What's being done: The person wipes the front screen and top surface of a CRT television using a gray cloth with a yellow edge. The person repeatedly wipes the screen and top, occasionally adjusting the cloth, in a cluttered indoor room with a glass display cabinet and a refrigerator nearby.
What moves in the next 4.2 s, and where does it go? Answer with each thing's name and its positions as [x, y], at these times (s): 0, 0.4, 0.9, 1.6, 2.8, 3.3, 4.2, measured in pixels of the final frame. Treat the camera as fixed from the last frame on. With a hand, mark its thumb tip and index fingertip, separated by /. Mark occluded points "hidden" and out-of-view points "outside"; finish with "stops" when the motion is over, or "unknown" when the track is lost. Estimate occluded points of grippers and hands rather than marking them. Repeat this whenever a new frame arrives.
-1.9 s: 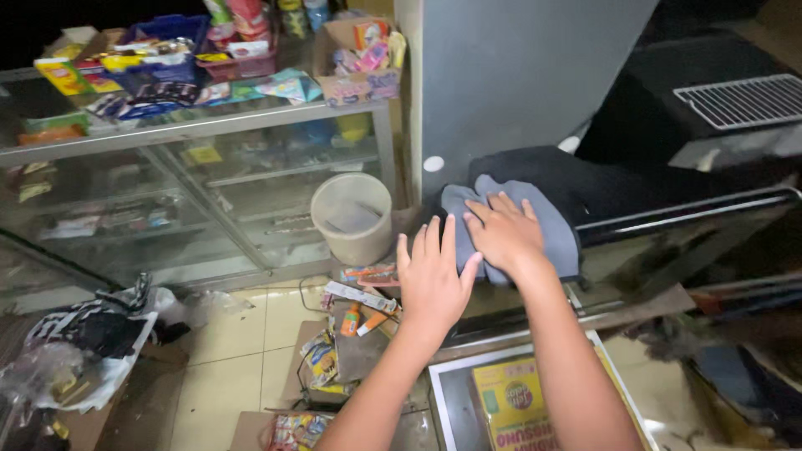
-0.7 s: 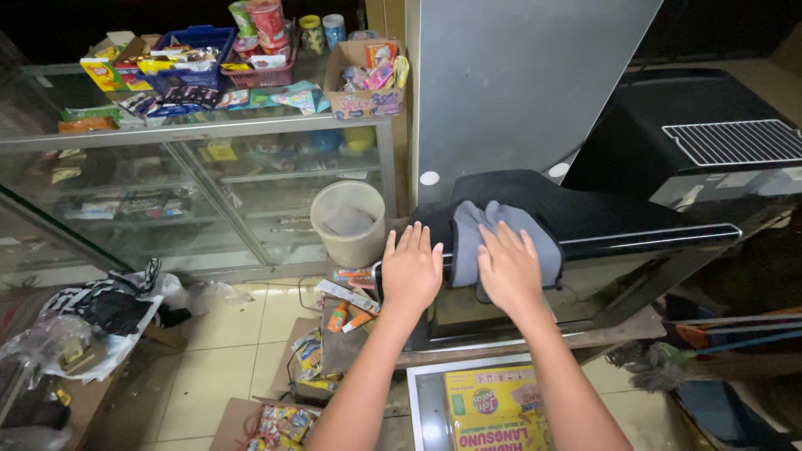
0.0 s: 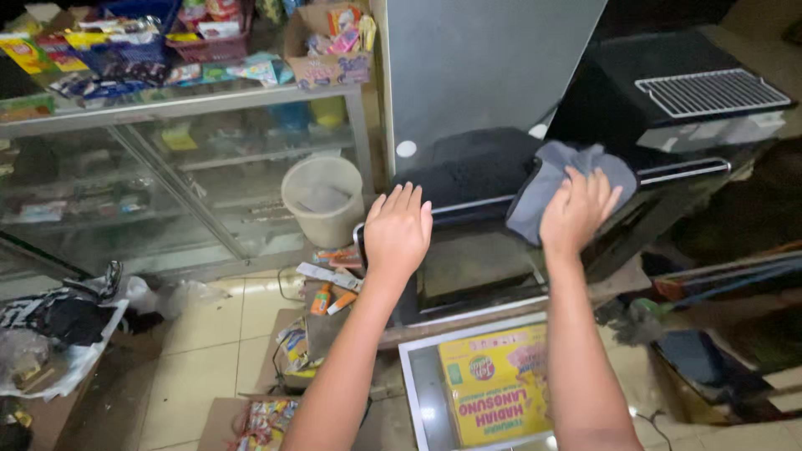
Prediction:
gray cloth with yellow edge: [570, 192] [516, 207] [512, 213] [611, 195] [543, 208] [621, 187] [541, 178]
left hand: [427, 207]/[416, 191] [433, 211]/[423, 194] [458, 198]/[446, 189] [485, 212]/[464, 189] [467, 211]/[458, 198] [463, 205]/[456, 193] [458, 189]/[440, 200]
right hand: [562, 184]/[564, 170] [502, 205]/[502, 192] [491, 222]/[493, 201] [586, 191]/[595, 170] [504, 217]/[526, 196] [590, 181]/[598, 168] [490, 172]/[496, 164]

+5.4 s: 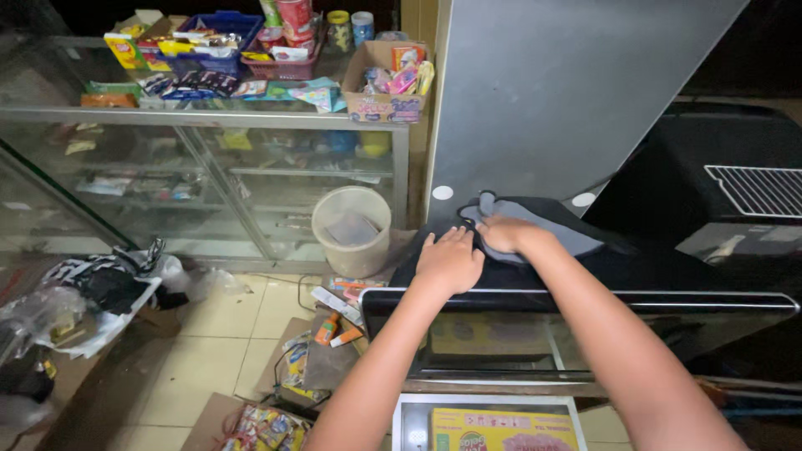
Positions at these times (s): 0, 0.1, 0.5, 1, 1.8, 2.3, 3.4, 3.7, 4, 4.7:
gray cloth with yellow edge: [529, 229] [528, 229] [525, 233] [543, 246] [543, 257] [572, 293] [597, 274] stops
left hand: [476, 250]/[467, 230] [475, 250]/[465, 229] [470, 250]/[464, 229] [475, 244]/[468, 232] [476, 253]/[469, 244] stops
right hand: [476, 224]/[481, 221] [476, 224]/[486, 225] [474, 226]/[486, 228] [485, 232]/[494, 221] [489, 246]/[495, 236] [523, 302]/[526, 269] [547, 260]/[554, 252] [551, 263]/[555, 259] [552, 271]/[560, 262] [551, 277]/[556, 256]

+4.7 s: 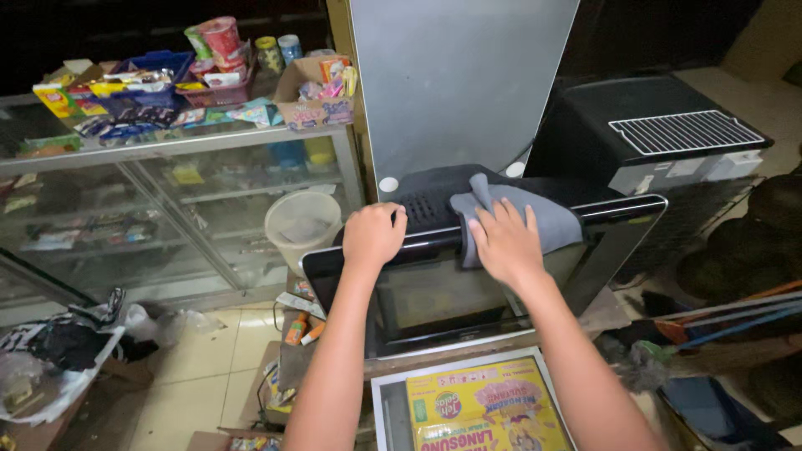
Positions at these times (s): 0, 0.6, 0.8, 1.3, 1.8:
gray cloth with yellow edge: [515, 220] [526, 232] [573, 228] [594, 229] [550, 231]
right hand: [474, 226]/[478, 211] [516, 243]/[521, 218] [546, 223]/[560, 206] [574, 219]/[581, 201] [535, 230]/[545, 211]

